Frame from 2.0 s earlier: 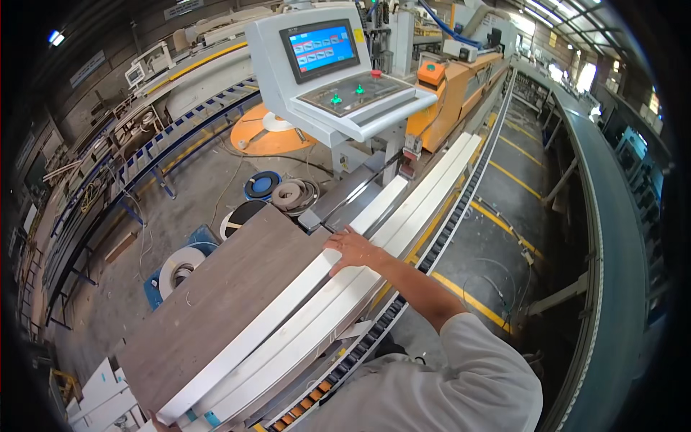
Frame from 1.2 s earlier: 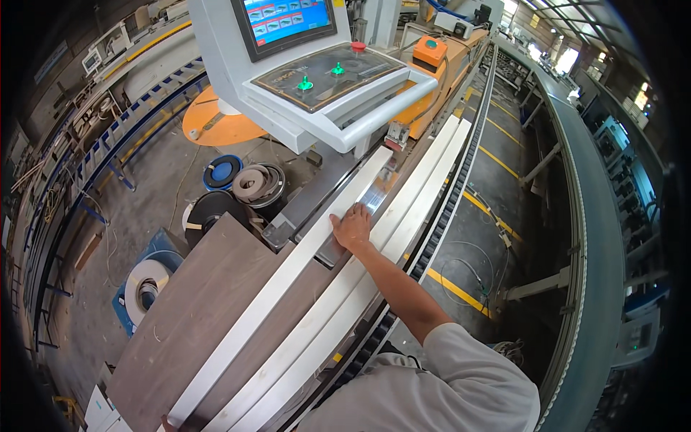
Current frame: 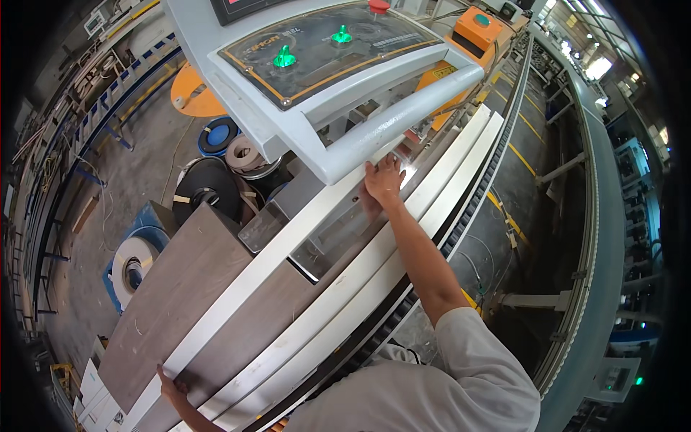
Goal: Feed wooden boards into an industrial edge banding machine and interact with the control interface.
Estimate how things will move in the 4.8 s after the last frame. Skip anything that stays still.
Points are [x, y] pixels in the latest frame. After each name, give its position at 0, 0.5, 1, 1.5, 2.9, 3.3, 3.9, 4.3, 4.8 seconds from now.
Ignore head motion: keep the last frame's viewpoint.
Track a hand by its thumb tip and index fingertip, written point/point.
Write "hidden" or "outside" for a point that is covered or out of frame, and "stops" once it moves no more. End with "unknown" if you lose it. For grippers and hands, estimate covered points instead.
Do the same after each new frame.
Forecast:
long white board: [279, 248] [275, 249] [276, 247] [274, 252] [279, 258] [284, 251] [292, 252] [297, 240] [309, 224]
left hand: [156, 363]/[173, 379] [164, 351]/[185, 366] [174, 337]/[197, 352] [224, 331]/[192, 321] [226, 326]/[197, 316] [226, 326]/[196, 317] [234, 320]/[204, 312] [231, 322]/[199, 315] [224, 331]/[203, 315]
right hand: [366, 164]/[383, 156] [371, 153]/[393, 146] [368, 155]/[394, 147] [368, 154]/[394, 145] [372, 161]/[395, 148] [370, 162]/[393, 147] [390, 152]/[402, 144] [386, 150]/[404, 138] [378, 157]/[399, 142]

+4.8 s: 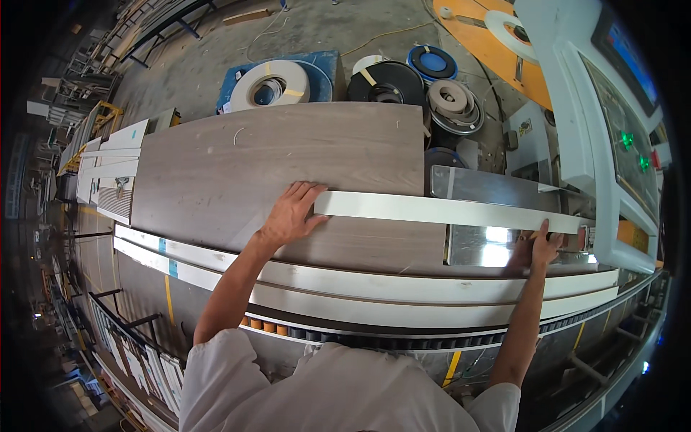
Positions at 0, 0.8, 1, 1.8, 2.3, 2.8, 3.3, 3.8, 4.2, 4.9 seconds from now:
long white board: [475, 214] [504, 214] [509, 215] [522, 217] hidden hidden hidden hidden hidden hidden
left hand: [326, 217]/[325, 187] [404, 221]/[414, 196] [428, 223]/[438, 204] [490, 223]/[495, 212] [420, 219]/[423, 202] [415, 210]/[416, 191] [416, 195]/[416, 180] [465, 347]/[460, 336] [461, 413]/[461, 410] [503, 406]/[503, 404]
right hand: [545, 220]/[562, 226] [536, 217]/[555, 224] [540, 219]/[553, 223] [498, 219]/[529, 220] [522, 222]/[545, 226] [539, 210]/[552, 215] [516, 318]/[527, 313] [430, 429]/[430, 427] outside outside

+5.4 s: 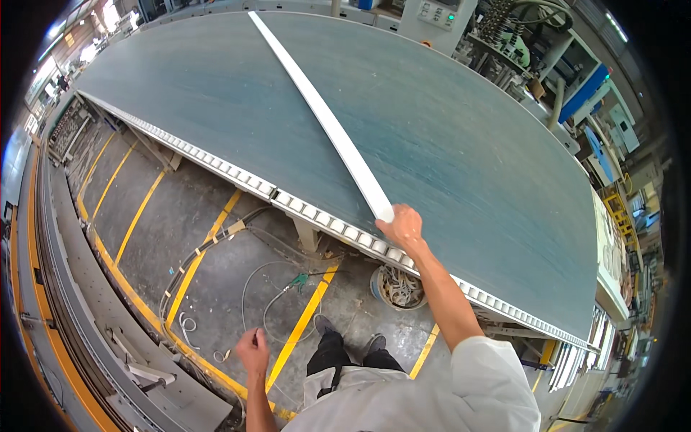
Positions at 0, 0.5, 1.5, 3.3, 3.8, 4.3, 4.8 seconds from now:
long white board: [321, 110] [425, 221] [549, 410] [608, 374] [607, 358] [608, 347] [617, 323]
left hand: [259, 331]/[258, 330] [408, 228]/[413, 228] [559, 321]/[555, 325] [620, 350]/[620, 344] [608, 352]/[606, 351] [606, 339]/[605, 338] [595, 364]/[593, 364]
right hand: [377, 221]/[394, 214] [491, 393]/[504, 377] outside [588, 406]/[592, 404] [593, 401]/[597, 397] [606, 384]/[609, 380] [619, 336]/[622, 330]

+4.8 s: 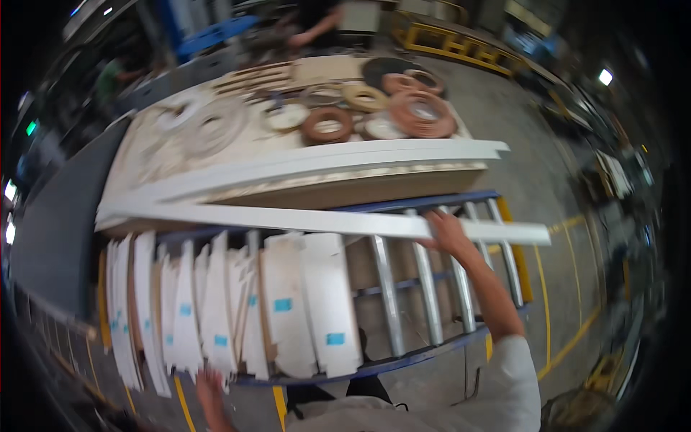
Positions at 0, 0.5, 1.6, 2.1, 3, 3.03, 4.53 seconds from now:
long white board: [329, 221] [336, 152] [201, 153] [201, 153] hidden hidden hidden
left hand: [198, 370]/[206, 368] outside outside outside unknown
right hand: [417, 243]/[428, 217] [403, 155]/[414, 144] [207, 398]/[205, 393] [149, 402]/[150, 398] [100, 389]/[101, 385] [99, 388]/[100, 384] unknown

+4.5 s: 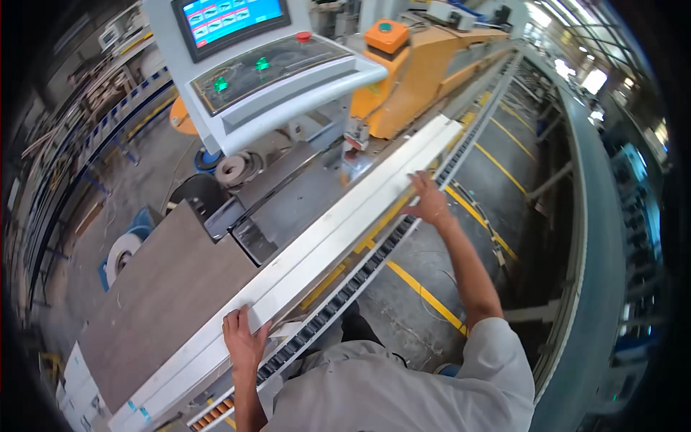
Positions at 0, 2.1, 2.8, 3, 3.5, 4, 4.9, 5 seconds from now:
long white board: [297, 254] [285, 210] stops
left hand: [266, 326]/[245, 308] [181, 317]/[174, 305] [249, 278]/[242, 265] [255, 273]/[248, 267] [267, 264]/[243, 260] [344, 264]/[319, 243] [355, 260]/[330, 241] [356, 260]/[331, 240]
right hand: [402, 214]/[410, 177] [270, 246]/[277, 219] [423, 297]/[438, 294] [414, 320]/[427, 315] [431, 322]/[437, 312] [457, 304]/[466, 298] [428, 308]/[432, 300] [426, 309]/[430, 301]

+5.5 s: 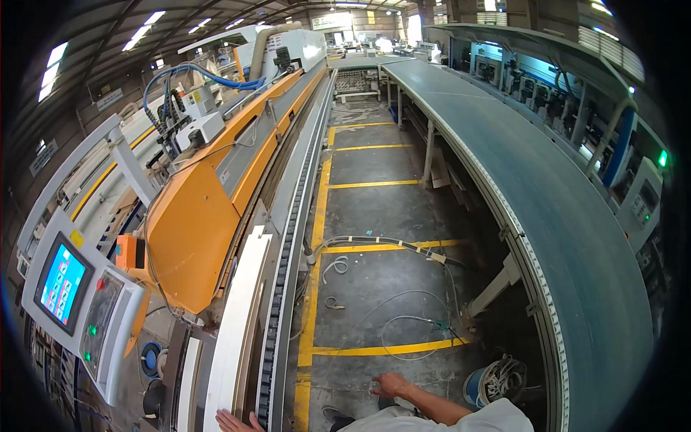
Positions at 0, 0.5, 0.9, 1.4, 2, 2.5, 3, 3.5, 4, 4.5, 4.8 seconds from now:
left hand: [252, 413]/[224, 410] [251, 414]/[224, 411] [252, 413]/[224, 410] [251, 412]/[224, 410] [251, 411]/[224, 410] [251, 411]/[224, 410] [250, 411]/[224, 410] [228, 424]/[208, 423] outside stops
right hand: [371, 392]/[373, 380] [371, 393]/[373, 382] [371, 392]/[372, 381] [377, 394]/[380, 384] [381, 392]/[384, 381] [384, 392]/[387, 382] [383, 391]/[386, 381] [339, 369]/[339, 359] [142, 314]/[138, 302] [87, 316]/[78, 296] [74, 332]/[67, 308]

